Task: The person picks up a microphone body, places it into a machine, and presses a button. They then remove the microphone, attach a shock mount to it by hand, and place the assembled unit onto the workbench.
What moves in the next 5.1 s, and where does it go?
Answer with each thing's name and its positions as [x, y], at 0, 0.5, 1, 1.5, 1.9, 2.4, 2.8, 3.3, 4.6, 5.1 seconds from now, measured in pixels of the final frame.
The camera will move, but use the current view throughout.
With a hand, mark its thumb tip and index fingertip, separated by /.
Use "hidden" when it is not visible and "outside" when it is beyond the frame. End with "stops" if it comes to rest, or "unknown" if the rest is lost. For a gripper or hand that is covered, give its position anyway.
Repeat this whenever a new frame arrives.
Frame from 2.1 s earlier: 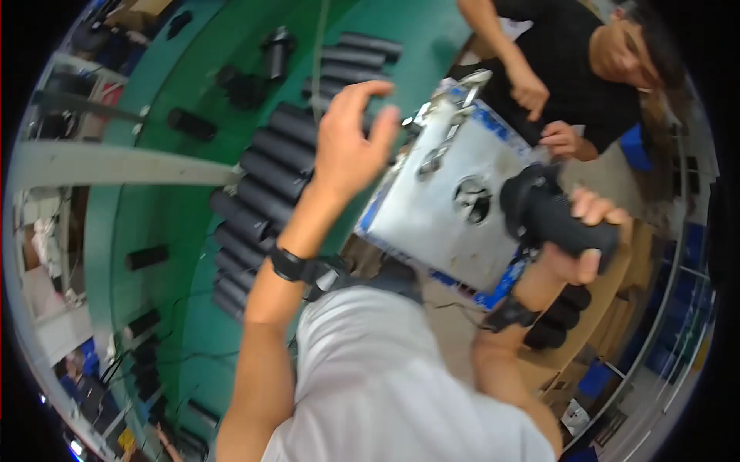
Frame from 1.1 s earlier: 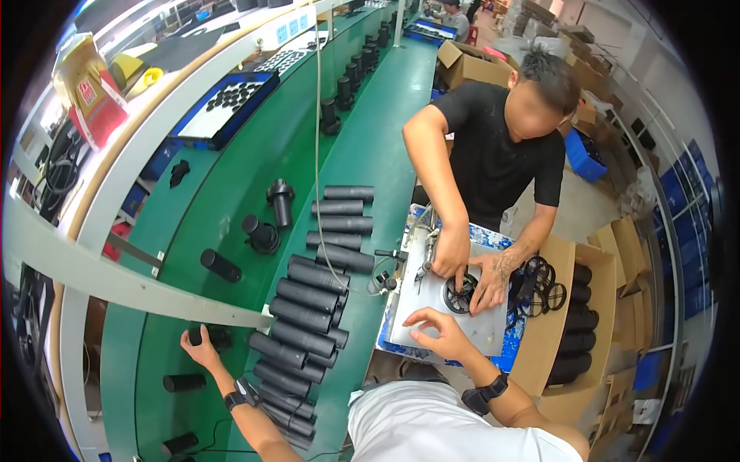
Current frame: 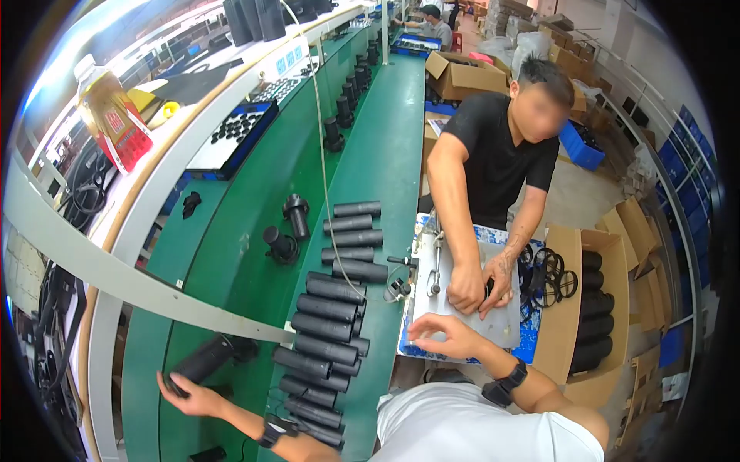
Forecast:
black cylindrical microphone body: [201, 363] [449, 297] [496, 311] [490, 276] [483, 277] [485, 279] [486, 280] [509, 265] [244, 347] [244, 347]
black cylindrical microphone body: [208, 455] [208, 455] [208, 455] [208, 455] [208, 455] [208, 455] [208, 455] [208, 455] [218, 341] [223, 391]
left hand: [169, 375]/[159, 374] [435, 329]/[414, 299] [445, 315]/[478, 334] [462, 341]/[464, 332] [460, 339]/[465, 333] [414, 263]/[410, 257] [401, 255]/[394, 252] [392, 261]/[386, 250] [207, 336]/[196, 332] [200, 398]/[185, 392]
right hand: [420, 342]/[411, 330] [457, 286]/[442, 282] [538, 304]/[516, 273] [488, 272]/[502, 257] [479, 281]/[490, 255] [479, 275]/[490, 262] [479, 275]/[491, 262] [535, 259]/[535, 239] [419, 342]/[409, 324] [415, 347]/[401, 332]

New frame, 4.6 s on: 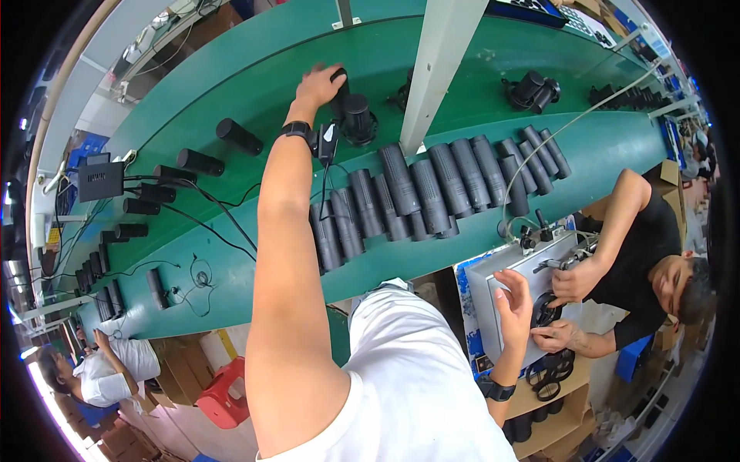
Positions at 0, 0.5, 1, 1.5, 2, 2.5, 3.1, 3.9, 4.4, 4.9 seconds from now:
black cylindrical microphone body: [339, 90] [303, 128] [528, 281] [537, 358] [542, 362] [564, 361] [556, 321] [559, 319] [597, 314] [588, 299]
left hand: [343, 76]/[334, 65] [280, 107]/[271, 90] [503, 252]/[508, 235] [521, 319]/[507, 347] [514, 338]/[515, 335] [512, 328]/[515, 326] [540, 251]/[542, 247] [537, 220]/[529, 214] [547, 331]/[583, 276] [531, 309]/[562, 287]
right hand: [496, 292]/[505, 272] [493, 293]/[499, 270] [546, 274]/[541, 248] [554, 391]/[567, 361] [550, 391]/[566, 370] [566, 373]/[582, 370] [560, 310]/[571, 319] [567, 309]/[576, 326] [627, 338]/[644, 300] [621, 425]/[658, 391]

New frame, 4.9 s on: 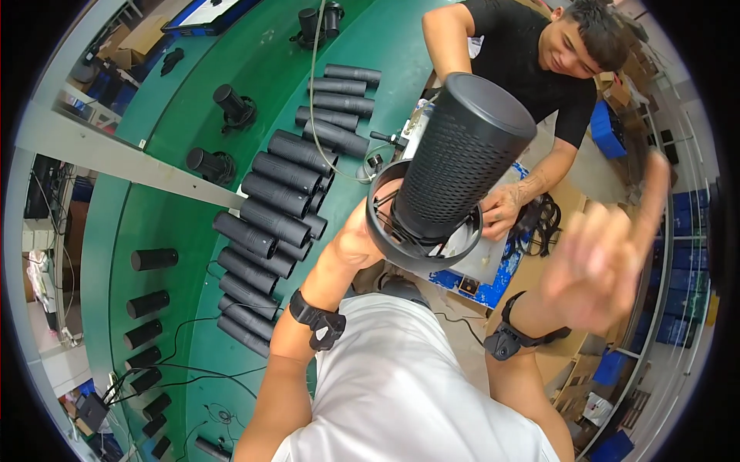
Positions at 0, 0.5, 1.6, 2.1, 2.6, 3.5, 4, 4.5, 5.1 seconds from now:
black cylindrical microphone body: [457, 162] [459, 203] [157, 232] [208, 167] stops
black cylindrical microphone body: [155, 259] [155, 259] [155, 259] [162, 236] [219, 235] [532, 234] [536, 235] [495, 187] [480, 191]
left hand: [381, 246]/[419, 180] [395, 240]/[410, 213] [185, 213]/[162, 224] [144, 220]/[134, 222] [131, 263]/[121, 264] [463, 223]/[468, 232] [476, 265]/[486, 220] [420, 243]/[426, 248] [399, 157]/[398, 152]
right hand: [628, 269]/[649, 164] [508, 251]/[453, 128] [306, 260]/[295, 221] [399, 244]/[402, 221] [392, 225]/[388, 206] [559, 244]/[540, 196] [571, 255]/[563, 216] [488, 187]/[502, 173] [464, 190]/[482, 180]

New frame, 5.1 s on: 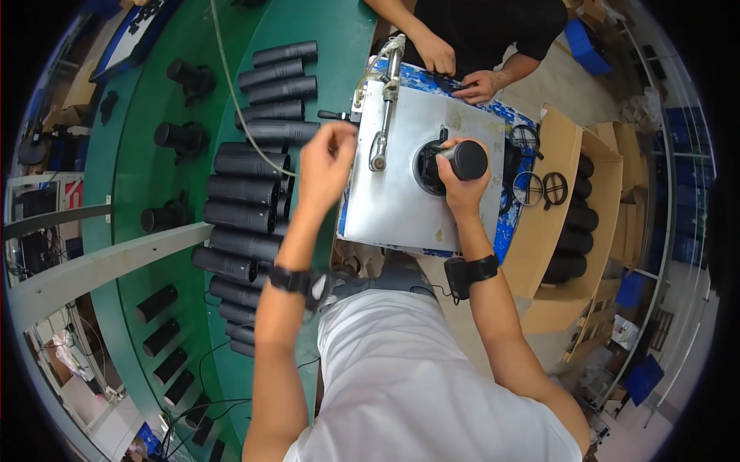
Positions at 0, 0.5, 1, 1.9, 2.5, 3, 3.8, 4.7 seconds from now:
black cylindrical microphone body: [456, 162] [454, 160] [282, 298] [179, 245] stops
black cylindrical microphone body: [156, 303] [156, 303] [156, 303] [157, 295] [200, 349] [490, 268] [493, 299] [451, 159]
left hand: [351, 140]/[350, 133] [336, 111]/[326, 104] [333, 284]/[281, 246] [145, 274]/[132, 279] [202, 333]/[177, 308] [445, 308]/[434, 258] [446, 303]/[447, 265] [379, 239]/[386, 230]
right hand: [438, 159]/[458, 143] [439, 154]/[454, 138] [300, 327]/[254, 252] [344, 260]/[328, 235] [334, 291]/[320, 251] [490, 296]/[486, 233] [518, 323]/[537, 265] [445, 151]/[462, 133]

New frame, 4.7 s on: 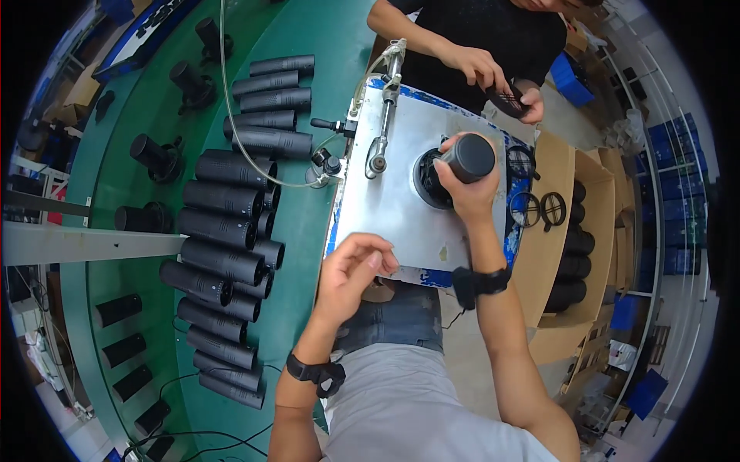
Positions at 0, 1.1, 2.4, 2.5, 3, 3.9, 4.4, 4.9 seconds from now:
black cylindrical microphone body: [459, 165] [535, 218] outside [475, 458] [490, 432] [491, 396] [474, 376] [445, 388]
left hand: [379, 254]/[388, 244] [424, 281]/[390, 155] [377, 440]/[340, 285] [380, 431]/[339, 285] [397, 434]/[374, 295] [390, 379]/[392, 302] [386, 376]/[398, 294] [364, 389]/[333, 310]
right hand: [451, 158]/[468, 139] [608, 238]/[589, 122] [427, 416]/[521, 313] [422, 417]/[516, 322] [427, 404]/[523, 335] [444, 422]/[488, 343] [461, 443]/[489, 329] [395, 378]/[433, 312]

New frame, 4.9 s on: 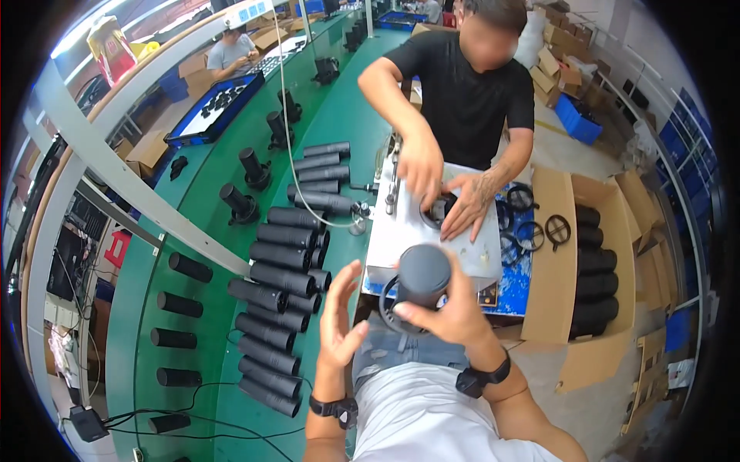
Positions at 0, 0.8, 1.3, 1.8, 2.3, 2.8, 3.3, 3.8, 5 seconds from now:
black cylindrical microphone body: [421, 284] [181, 289] [200, 262] stops
black cylindrical microphone body: [190, 268] [190, 268] [160, 243] [171, 247] [180, 251] [156, 257] [150, 271] [256, 329] [259, 309]
black cylindrical microphone body: [180, 305] [180, 305] [180, 305] [180, 305] [180, 305] [180, 305] [151, 318] [243, 370] [257, 367]
left hand: [377, 333]/[356, 271] [197, 277]/[173, 283] [171, 247]/[164, 250] [180, 256]/[170, 254] [189, 263]/[174, 256] [161, 263]/[137, 257] [146, 265]/[131, 255] [238, 320]/[230, 308] [202, 312]/[202, 314]
right hand: [398, 312]/[415, 253] [418, 333]/[412, 315] [412, 328]/[410, 311] [406, 325]/[406, 310] [409, 324]/[411, 308] [412, 325]/[412, 306] [419, 326]/[416, 309] [411, 333]/[409, 315] [409, 336]/[408, 319]

